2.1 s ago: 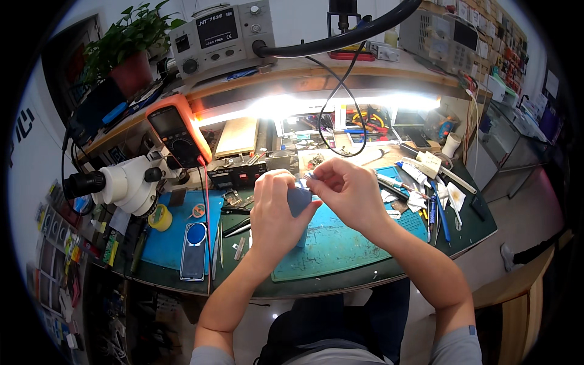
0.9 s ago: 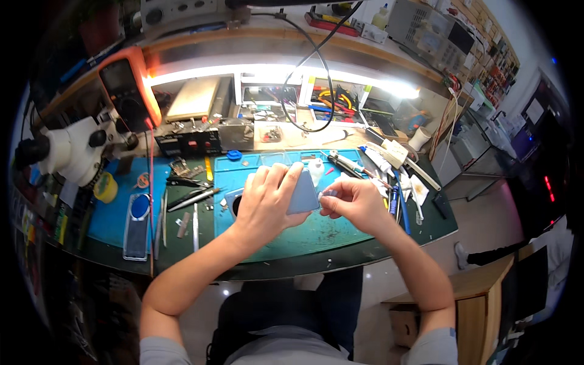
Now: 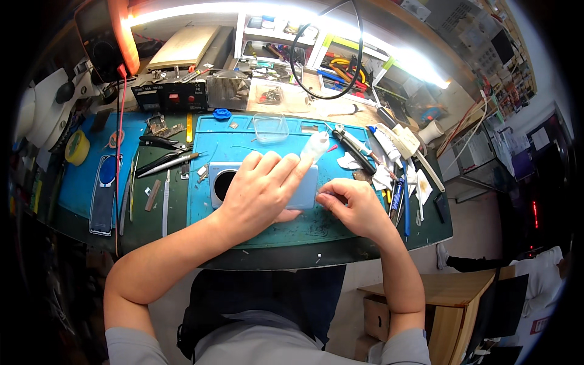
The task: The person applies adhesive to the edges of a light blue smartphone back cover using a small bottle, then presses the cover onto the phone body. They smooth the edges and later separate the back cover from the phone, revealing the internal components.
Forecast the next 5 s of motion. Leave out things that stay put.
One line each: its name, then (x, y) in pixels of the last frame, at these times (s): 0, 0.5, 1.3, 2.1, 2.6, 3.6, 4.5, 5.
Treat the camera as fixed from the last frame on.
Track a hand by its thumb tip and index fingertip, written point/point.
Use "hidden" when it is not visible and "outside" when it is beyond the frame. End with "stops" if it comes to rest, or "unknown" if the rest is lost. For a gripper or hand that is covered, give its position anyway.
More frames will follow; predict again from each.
light blue smartphone: (265, 186) (264, 186) (267, 185) (257, 183) (245, 185) (244, 184) (251, 185) (252, 184)
small clear squeeze bottle: (315, 147) (315, 147) (315, 147) (315, 147) (329, 169) (328, 167) (311, 147) (311, 147)
thin clear plastic pry card: (321, 198) (321, 201) (322, 201) (319, 191) (304, 182) (304, 182) (309, 199) (311, 200)
left hand: (288, 212)/(309, 156) (289, 214)/(310, 157) (291, 212)/(313, 161) (283, 204)/(286, 150) (273, 203)/(265, 155) (274, 203)/(265, 155) (278, 206)/(285, 152) (281, 207)/(291, 156)
right hand: (320, 198)/(321, 197) (319, 202)/(319, 205) (319, 203)/(322, 204) (332, 177)/(337, 168) (336, 175)/(320, 153) (333, 174)/(330, 148) (307, 195)/(307, 195) (307, 195)/(309, 200)

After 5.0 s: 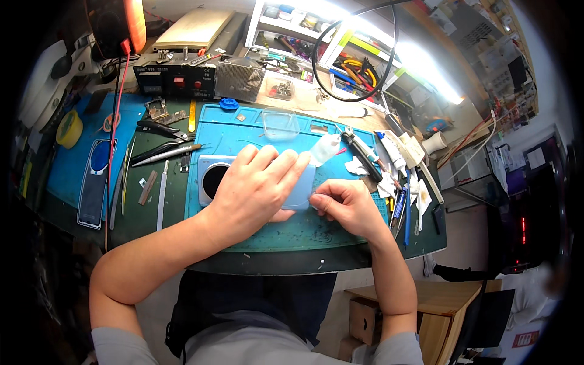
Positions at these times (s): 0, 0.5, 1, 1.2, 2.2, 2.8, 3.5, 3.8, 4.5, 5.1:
thin clear plastic pry card: (316, 203) (316, 206) (316, 206) (314, 206) (313, 211) (315, 208) (313, 211) (312, 213) (301, 199) (295, 191)
left hand: (285, 208)/(302, 157) (280, 213)/(305, 157) (281, 212)/(306, 156) (279, 212)/(300, 155) (283, 211)/(294, 157) (281, 212)/(304, 159) (278, 213)/(304, 156) (278, 212)/(305, 156) (274, 198)/(287, 140) (270, 192)/(270, 138)
right hand: (312, 198)/(314, 203) (314, 203)/(314, 206) (315, 203)/(315, 206) (313, 202)/(313, 206) (313, 207)/(316, 210) (314, 207)/(316, 207) (312, 209)/(314, 210) (310, 210)/(312, 213) (303, 197)/(301, 201) (298, 189)/(292, 196)

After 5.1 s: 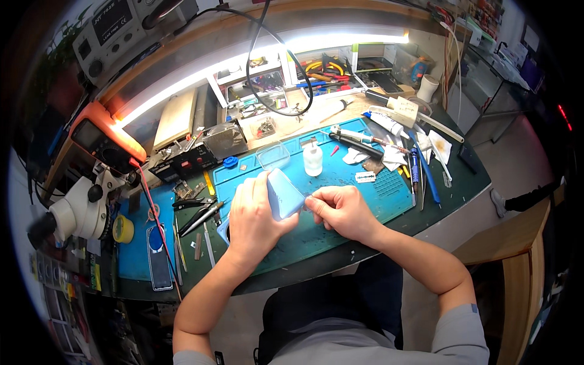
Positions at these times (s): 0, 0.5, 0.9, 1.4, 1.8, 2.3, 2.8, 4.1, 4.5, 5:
light blue smartphone: (271, 204) (272, 203) (272, 200) (268, 203) (267, 204) (265, 201) (268, 218) (273, 210) (275, 199) (283, 196)
small clear squeeze bottle: (313, 159) (313, 159) (313, 159) (313, 159) (313, 159) (313, 159) (324, 168) (322, 153) (300, 158) (300, 158)
thin clear plastic pry card: (307, 203) (304, 208) (307, 190) (302, 196) (298, 201) (296, 191) (302, 201) (304, 189) (303, 184) (314, 189)
left hand: (290, 213)/(268, 173) (289, 214)/(267, 172) (294, 212)/(259, 157) (288, 213)/(250, 167) (288, 211)/(249, 168) (285, 211)/(252, 170) (287, 222)/(272, 202) (291, 213)/(271, 190) (292, 212)/(255, 172) (300, 214)/(257, 171)
right hand: (307, 201)/(308, 209) (302, 206)/(303, 217) (308, 194)/(308, 198) (302, 197)/(306, 203) (299, 201)/(303, 208) (305, 194)/(310, 187) (329, 179)/(324, 156) (323, 165)/(326, 136) (338, 169)/(331, 151) (308, 186)/(311, 192)

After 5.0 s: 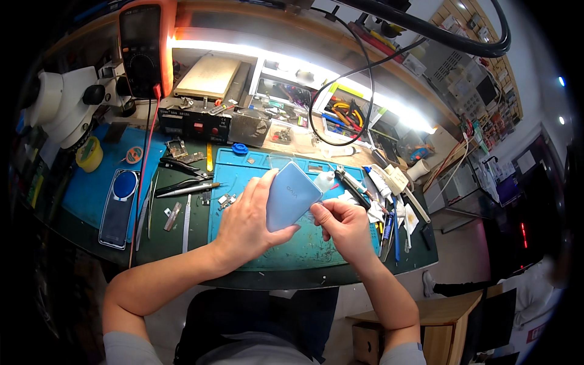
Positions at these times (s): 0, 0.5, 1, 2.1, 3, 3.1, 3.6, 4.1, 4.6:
light blue smartphone: (285, 205) (285, 206) (284, 206) (283, 207) (273, 210) (273, 210) (273, 209) (279, 202) (290, 205)
small clear squeeze bottle: (325, 181) (325, 181) (325, 181) (325, 181) (328, 201) (327, 198) (333, 185) (324, 180) (324, 180)
thin clear plastic pry card: (316, 212) (319, 211) (312, 213) (306, 219) (302, 214) (301, 213) (302, 207) (308, 207) (317, 217)
left hand: (291, 227)/(272, 171) (293, 227)/(272, 171) (293, 226)/(273, 172) (291, 227)/(273, 172) (284, 224)/(263, 192) (284, 224)/(263, 191) (287, 221)/(266, 190) (295, 220)/(269, 171) (297, 233)/(279, 172)
right hand: (315, 207)/(309, 212) (317, 209)/(317, 212) (313, 211)/(311, 214) (306, 222)/(305, 229) (334, 206)/(320, 191) (333, 204)/(319, 190) (329, 197)/(339, 173) (326, 205)/(320, 196) (318, 212)/(316, 215)

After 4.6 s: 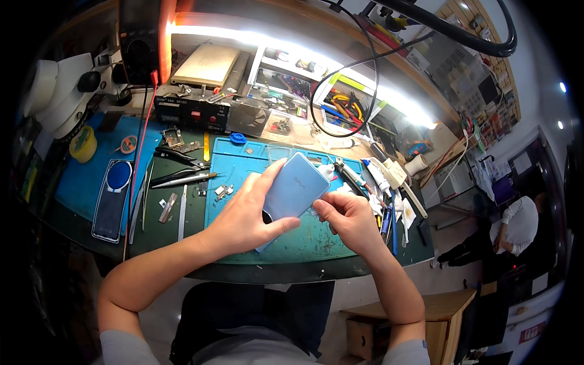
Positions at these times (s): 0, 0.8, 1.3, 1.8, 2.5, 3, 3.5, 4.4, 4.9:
thin clear plastic pry card: (316, 209) (315, 210) (309, 214) (305, 216) (308, 215) (304, 218) (301, 222) (293, 225) (296, 224)
right hand: (316, 204)/(314, 207) (317, 206)/(313, 204) (314, 210)/(309, 216) (307, 213)/(310, 226) (310, 210)/(305, 216) (307, 216)/(305, 219) (302, 218)/(304, 229) (296, 222)/(296, 235) (300, 219)/(296, 233)

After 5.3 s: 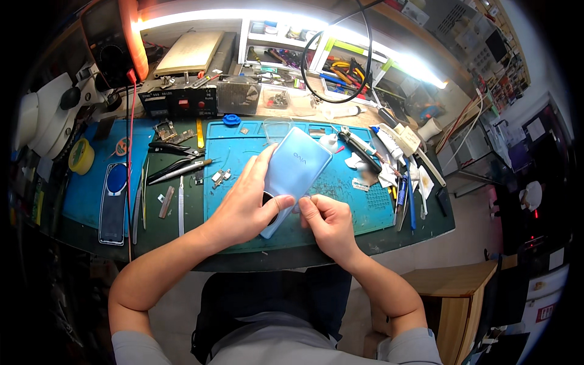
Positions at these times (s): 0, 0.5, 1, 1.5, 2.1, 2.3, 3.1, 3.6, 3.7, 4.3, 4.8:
light blue smartphone: (292, 176) (291, 176) (276, 184) (271, 181) (274, 182) (273, 181) (279, 174) (288, 169) (290, 170) (295, 171) (296, 186)
small clear squeeze bottle: (329, 142) (329, 142) (329, 142) (331, 168) (330, 171) (342, 159) (329, 157) stops
thin clear plastic pry card: (299, 204) (297, 208) (304, 196) (302, 186) (306, 186) (305, 183) (305, 185) (310, 196) (311, 198) (314, 201) (384, 164)
left hand: (290, 200)/(275, 146) (290, 200)/(274, 146) (276, 171)/(277, 168) (253, 143)/(278, 154) (255, 144)/(280, 152) (251, 143)/(278, 153) (269, 151)/(279, 153) (296, 187)/(281, 161) (297, 189)/(282, 161) (296, 189)/(286, 162) (287, 199)/(297, 167)
right hand: (301, 201)/(303, 220) (298, 205)/(302, 223) (334, 161)/(354, 137) (346, 171)/(330, 153) (344, 173)/(327, 158) (338, 169)/(344, 143) (301, 189)/(303, 190) (311, 194)/(316, 194) (310, 195)/(316, 194) (313, 197)/(311, 200) (385, 174)/(388, 168)

